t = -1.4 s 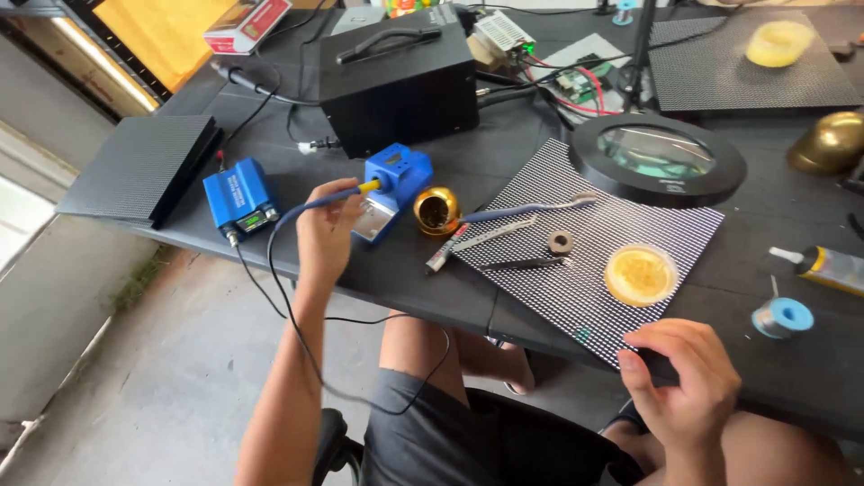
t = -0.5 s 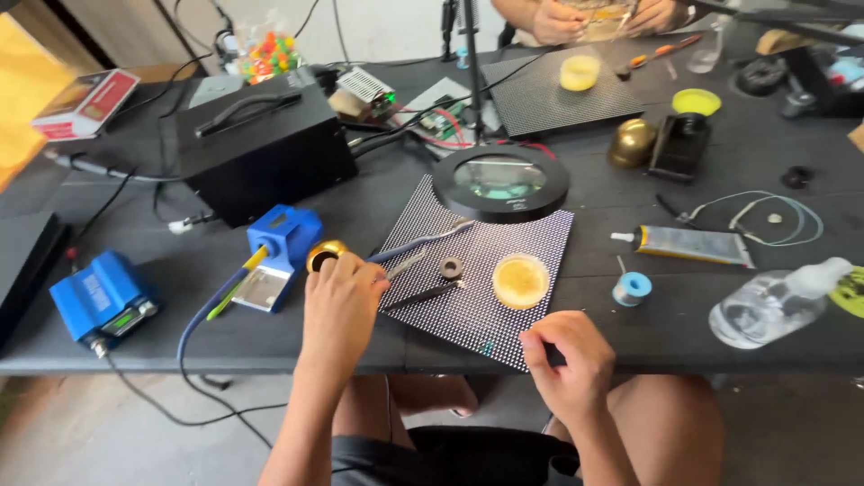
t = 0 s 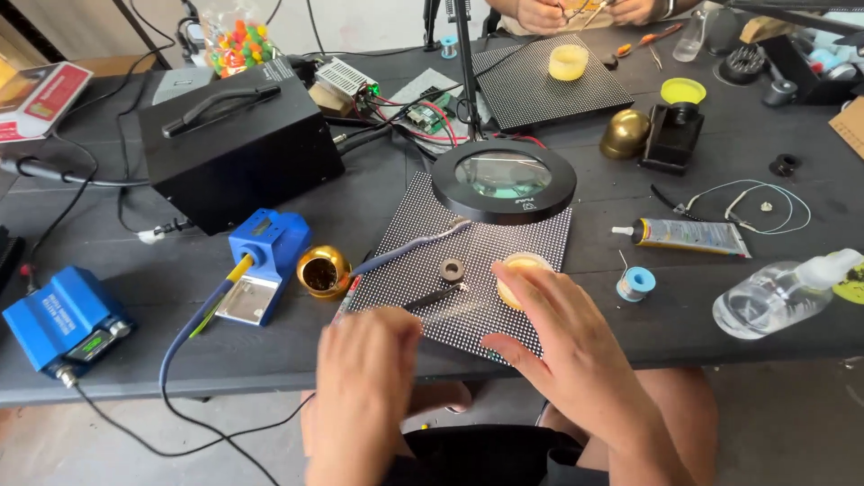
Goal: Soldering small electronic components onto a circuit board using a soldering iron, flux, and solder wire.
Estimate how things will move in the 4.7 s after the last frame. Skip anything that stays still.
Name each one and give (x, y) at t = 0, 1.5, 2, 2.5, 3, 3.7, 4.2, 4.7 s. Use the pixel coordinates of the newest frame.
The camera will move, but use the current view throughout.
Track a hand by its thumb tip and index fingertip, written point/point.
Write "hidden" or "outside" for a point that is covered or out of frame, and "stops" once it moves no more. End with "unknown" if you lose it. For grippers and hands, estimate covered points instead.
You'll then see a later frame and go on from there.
silver tweezers: (443, 315) (473, 316) stops
left hand: (420, 336)/(412, 332) (471, 339)/(462, 338) (468, 327)/(466, 331) stops
right hand: (487, 337)/(493, 276) (495, 374)/(487, 313) (512, 378)/(524, 338) (502, 361)/(515, 338) stops

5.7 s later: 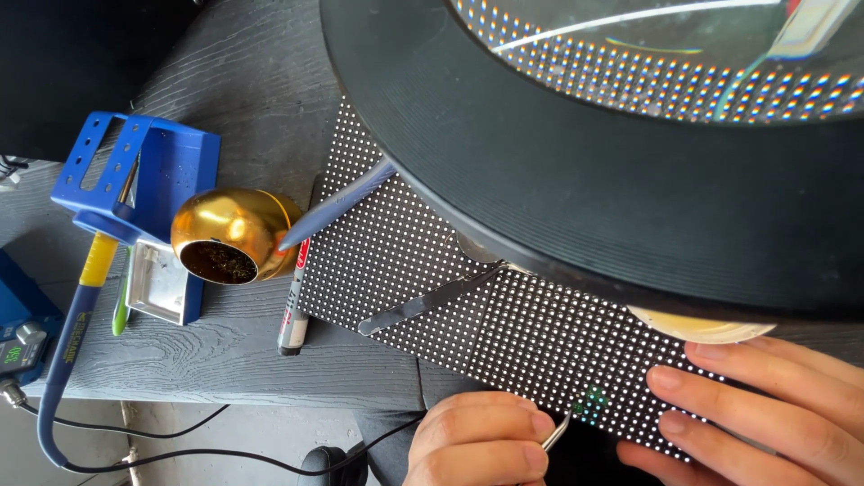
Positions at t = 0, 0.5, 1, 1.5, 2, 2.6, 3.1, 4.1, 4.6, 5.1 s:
left hand: (539, 465)/(536, 460) (542, 465)/(538, 458) (543, 469)/(541, 462) (541, 472)/(544, 461) (544, 476)/(544, 466) (541, 477)/(546, 464) (540, 479)/(552, 465) (547, 473)/(554, 464) (557, 471)/(558, 459) (562, 461)/(556, 453)

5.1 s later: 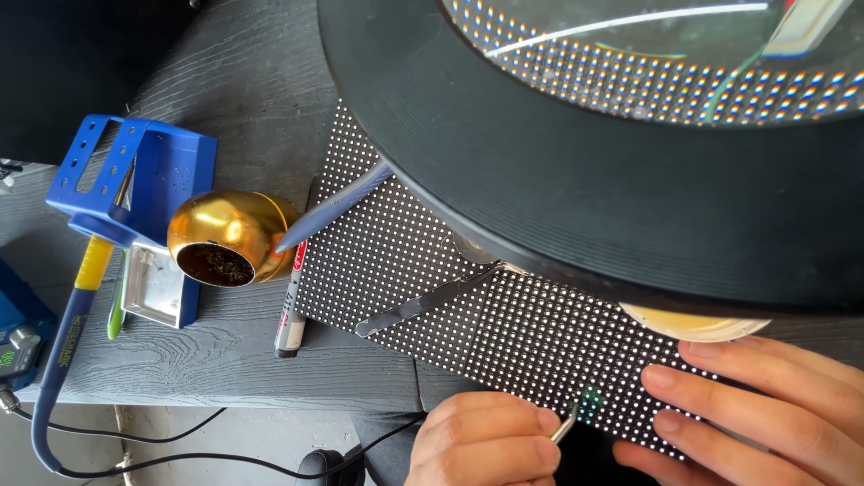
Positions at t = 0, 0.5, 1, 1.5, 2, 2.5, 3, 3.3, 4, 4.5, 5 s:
silver tweezers: (562, 431) (563, 431) (557, 431) (538, 447) outside (483, 449) (351, 260) (371, 259) stops
blue-grey toothbrush: (343, 200) (343, 200) (343, 200) (343, 200) (343, 200) (343, 200) (343, 200) (378, 195) (306, 369) (399, 421) (430, 429)
left hand: (553, 456)/(548, 449) (552, 453)/(547, 450) (545, 457)/(540, 454) (538, 481)/outside unknown
right hand: (619, 443)/(666, 415) (623, 447)/(666, 417) (621, 446)/(669, 418) (625, 453)/(669, 424) outside unknown

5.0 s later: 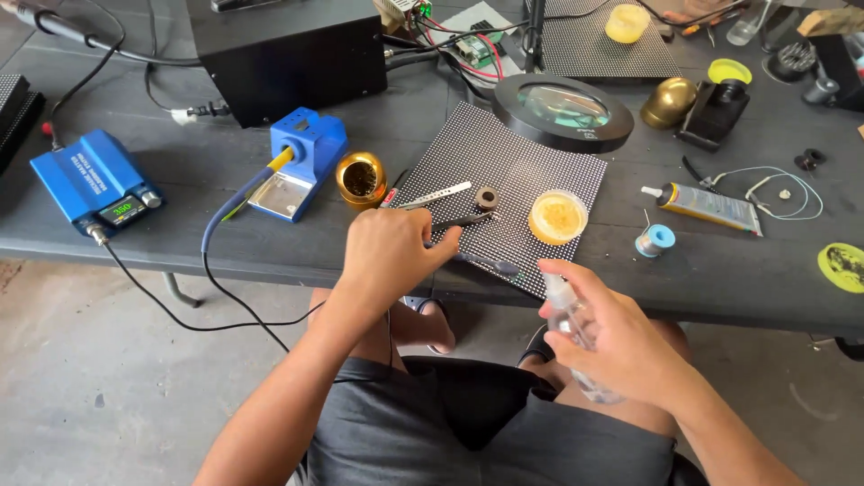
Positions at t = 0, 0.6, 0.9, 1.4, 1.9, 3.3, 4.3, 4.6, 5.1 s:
blue-grey toothbrush: (452, 254) (447, 232) (441, 228) (438, 242) (448, 254) (457, 254) (390, 196) (370, 167) (407, 164)
clear plastic spray bottle: (578, 340) (588, 350) (579, 347) (546, 348) (551, 344) (571, 348) (692, 307) (779, 269) (774, 258)
left hand: (455, 228)/(411, 248) (458, 213)/(411, 232) (438, 204)/(399, 227) (423, 215)/(399, 240) (426, 225)/(403, 249) (431, 224)/(420, 239) (385, 186)/(352, 207) (358, 187)/(347, 185) (406, 190)/(400, 192)
right hand: (552, 338)/(539, 267) (564, 347)/(557, 276) (555, 339)/(551, 272) (518, 340)/(508, 279) (522, 333)/(516, 274) (546, 342)/(541, 275) (689, 295)/(744, 242) (795, 251)/(835, 246) (832, 265)/(824, 269)

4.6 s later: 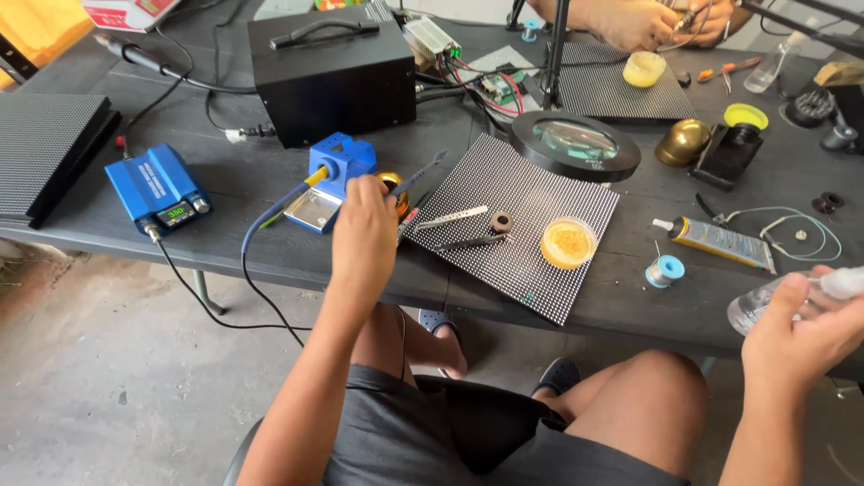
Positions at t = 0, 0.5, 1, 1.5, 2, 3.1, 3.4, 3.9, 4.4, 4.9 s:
silver tweezers: (452, 216) (452, 216) (475, 186) (510, 223) (504, 231) (530, 236) (530, 238) (527, 237) stops
blue-grey toothbrush: (402, 186) (436, 186) stops
left hand: (392, 201)/(382, 198) (434, 205)/(429, 207) (464, 196)/(462, 196) (531, 222)/(528, 213) (534, 225)/(527, 222) (551, 225)/(542, 229) stops
right hand: (799, 280)/(837, 277) (833, 294)/(828, 299) (687, 265)/(643, 268) (603, 237)/(585, 243) (573, 260)/(570, 252) (559, 242)/(555, 248) (556, 245)/(555, 249) stops

